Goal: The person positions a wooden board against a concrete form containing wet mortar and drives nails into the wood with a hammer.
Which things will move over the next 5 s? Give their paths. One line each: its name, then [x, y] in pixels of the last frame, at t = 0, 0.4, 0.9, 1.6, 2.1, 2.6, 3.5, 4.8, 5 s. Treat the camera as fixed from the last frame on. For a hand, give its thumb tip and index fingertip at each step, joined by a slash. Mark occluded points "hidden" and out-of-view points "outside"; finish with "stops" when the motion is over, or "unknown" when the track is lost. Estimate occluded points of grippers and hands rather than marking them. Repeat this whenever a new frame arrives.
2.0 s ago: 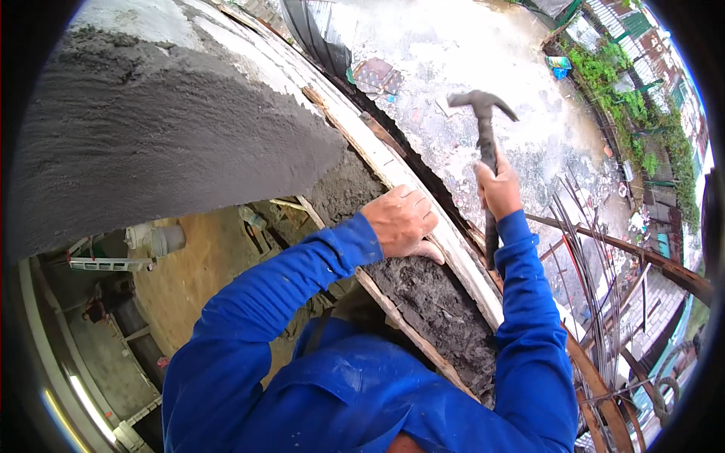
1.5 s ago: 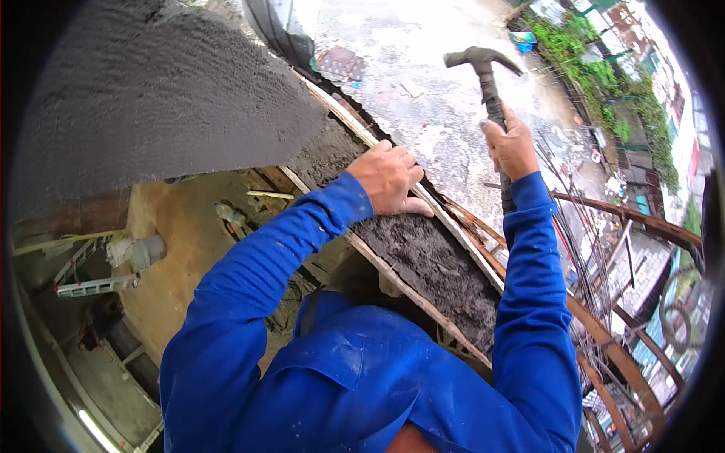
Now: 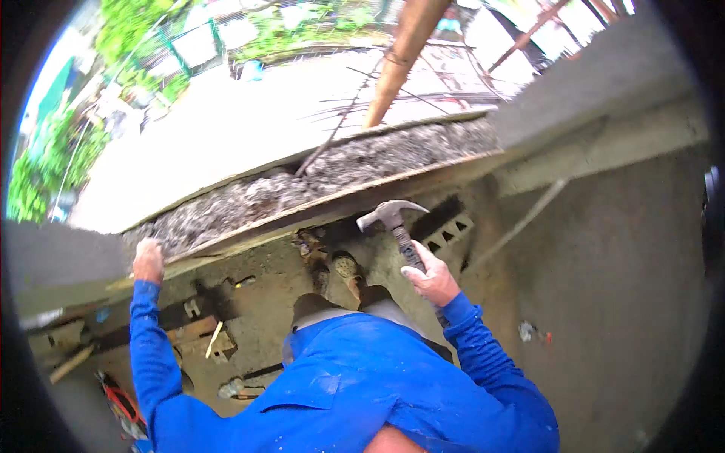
claw hammer with dark wrapped handle: [402, 237] [430, 289] [477, 281] [493, 273] [481, 292] [492, 277] [468, 283] [426, 284] [422, 285]
left hand: [154, 249]/[152, 243] [195, 236]/[194, 232] [339, 342]/[331, 334] [396, 398]/[393, 394] [426, 420]/[417, 420] [445, 413]/[440, 412] [394, 413]/[385, 412] [175, 215]/[177, 211] [197, 208]/[197, 207]
right hand: [406, 268]/[411, 241] [434, 302]/[437, 282] [482, 289]/[480, 283] [498, 278]/[496, 272] [488, 298]/[483, 291] [502, 278]/[500, 273] [476, 289]/[474, 278] [435, 295]/[441, 289] [426, 298]/[433, 293]

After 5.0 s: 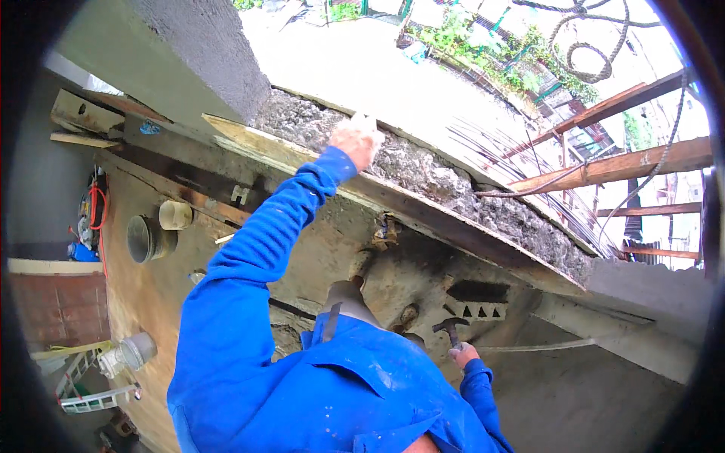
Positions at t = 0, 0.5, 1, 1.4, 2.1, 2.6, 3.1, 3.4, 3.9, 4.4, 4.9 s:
claw hammer with dark wrapped handle: [454, 336] [448, 350] [454, 324] [454, 323] [514, 348] [480, 376] [459, 418] [463, 414] [462, 405] [411, 431] [373, 451]
small metal nail: hidden hidden hidden hidden [620, 317] [574, 311] hidden hidden hidden hidden hidden
left hand: [376, 138]/[375, 137] [392, 198]/[395, 192] [345, 130]/[346, 126] [343, 117]/[343, 105] [625, 306]/[626, 303] [572, 317]/[572, 315] [449, 329]/[449, 324] [321, 353]/[318, 351] [309, 445]/[308, 445] [291, 441]/[290, 438] [296, 432]/[293, 428]
right hand: [450, 348]/[455, 349] [446, 361]/[449, 361] [451, 339]/[456, 339] [452, 335]/[459, 333] [506, 359]/[507, 355] [477, 383]/[479, 381] [453, 425]/[456, 425] [459, 421]/[463, 417] [459, 413]/[462, 409] [414, 440]/[417, 434] outside

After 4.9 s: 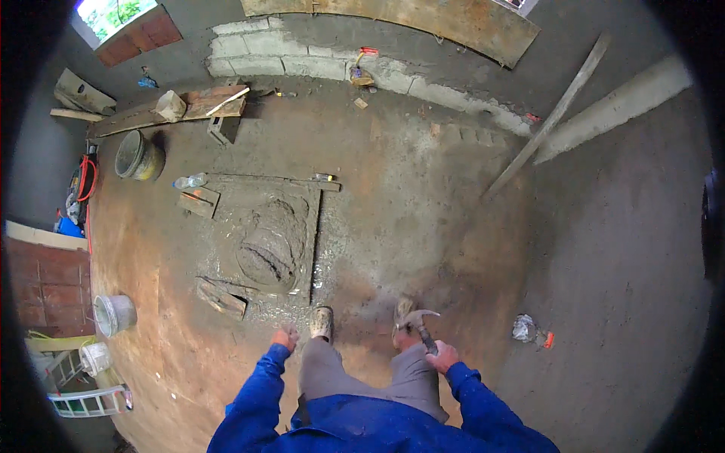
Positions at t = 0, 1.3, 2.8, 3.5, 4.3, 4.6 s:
claw hammer with dark wrapped handle: [425, 334] [380, 380] [375, 376] stops
left hand: [297, 334]/[293, 331] [287, 360]/[284, 358] [286, 353]/[284, 353] stops
right hand: [427, 351]/[434, 342] [377, 396]/[388, 386] [371, 390]/[383, 380] stops

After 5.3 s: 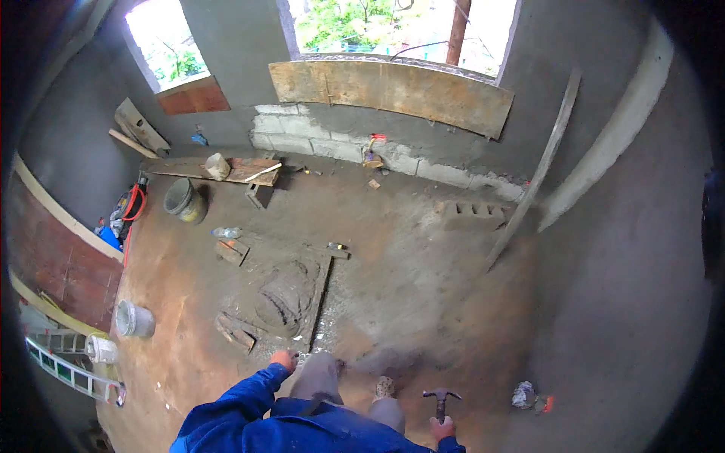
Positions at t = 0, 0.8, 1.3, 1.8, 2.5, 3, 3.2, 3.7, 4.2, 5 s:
claw hammer with dark wrapped handle: [441, 409] [462, 288] [485, 214] [469, 206] [426, 189] [441, 167] [447, 159] [449, 157] [437, 176] [422, 165]
small metal nail: hidden hidden hidden hidden hidden [459, 46] [438, 36] [418, 44] hidden hidden
left hand: [296, 356]/[294, 353] [354, 167]/[354, 167] [436, 53]/[435, 55] [468, 86]/[467, 86] [480, 103]/[477, 104] [461, 42]/[461, 45] [435, 32]/[436, 33] [418, 41]/[419, 42] [451, 55]/[451, 58] [494, 102]/[495, 103]
right hand: [429, 416]/[437, 419] [457, 293]/[465, 302] [482, 216]/[488, 226] [462, 198]/[466, 212] [418, 180]/[423, 198] [434, 161]/[439, 175] [440, 154]/[444, 165] [442, 153]/[450, 166] [429, 170]/[436, 186] [414, 157]/[421, 174]

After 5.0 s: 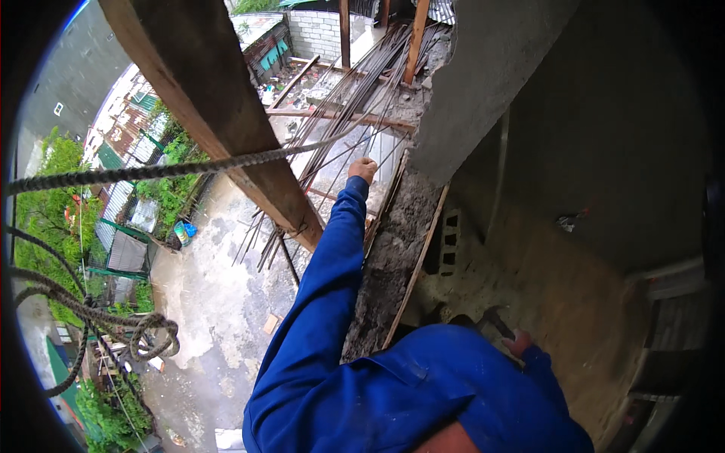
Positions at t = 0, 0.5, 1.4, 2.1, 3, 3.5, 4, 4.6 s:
claw hammer with dark wrapped handle: [502, 326] [500, 340] [497, 305] [457, 181] [491, 255] [549, 357] [526, 395] [529, 399]
left hand: [375, 163]/[373, 162] [392, 164]/[389, 167] [383, 170]/[383, 172] [365, 186]/[365, 187] [453, 250]/[455, 240] [577, 265]/[573, 262] [610, 314]/[606, 311] [636, 322]/[634, 321]
right hand: [504, 338]/[514, 329] [502, 349]/[511, 342] [499, 318]/[508, 311] [474, 201]/[463, 171] [499, 264]/[500, 251] [544, 366]/[544, 367] [523, 399]/[518, 404] [529, 402]/[525, 407]

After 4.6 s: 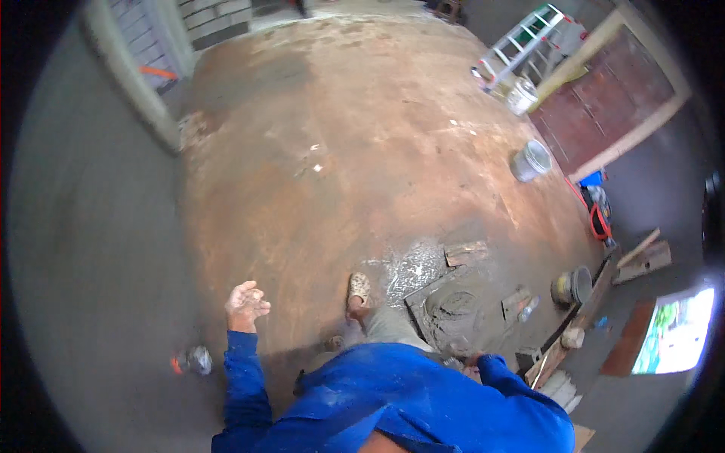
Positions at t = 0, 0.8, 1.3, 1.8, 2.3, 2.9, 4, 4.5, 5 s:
claw hammer with dark wrapped handle: [455, 365] [321, 412] [239, 397] outside outside outside hidden hidden hidden
left hand: [257, 289]/[254, 280] [394, 185]/[399, 182] [410, 360]/[411, 359] [469, 426]/[469, 425] outside outside outside outside outside
right hand: [460, 367]/[466, 365] [315, 408]/[312, 411] [232, 391]/[228, 393] outside outside outside unknown

